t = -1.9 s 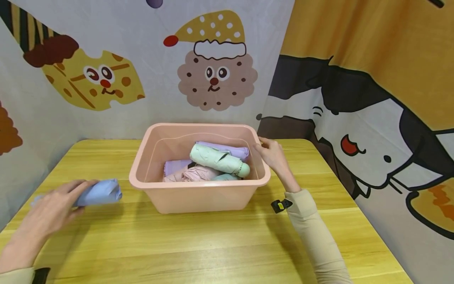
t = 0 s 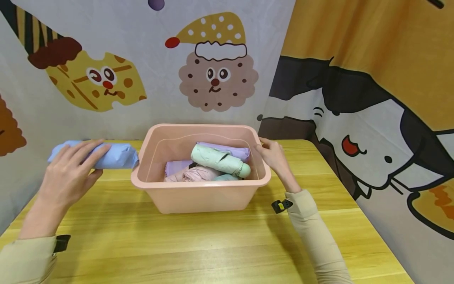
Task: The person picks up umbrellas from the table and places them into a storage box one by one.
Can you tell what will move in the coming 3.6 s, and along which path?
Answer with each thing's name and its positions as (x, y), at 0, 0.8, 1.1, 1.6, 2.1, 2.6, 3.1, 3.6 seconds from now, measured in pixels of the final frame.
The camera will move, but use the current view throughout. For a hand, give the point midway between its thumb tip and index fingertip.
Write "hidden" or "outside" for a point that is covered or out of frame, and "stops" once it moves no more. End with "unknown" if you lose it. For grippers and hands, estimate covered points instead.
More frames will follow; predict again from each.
light blue folded umbrella: (94, 155) (131, 142) (147, 136) (169, 127) (194, 124) (215, 130) (228, 145) hidden
left hand: (106, 158) (143, 144) (157, 139) (179, 129) (200, 128) (220, 136) (235, 149) unknown

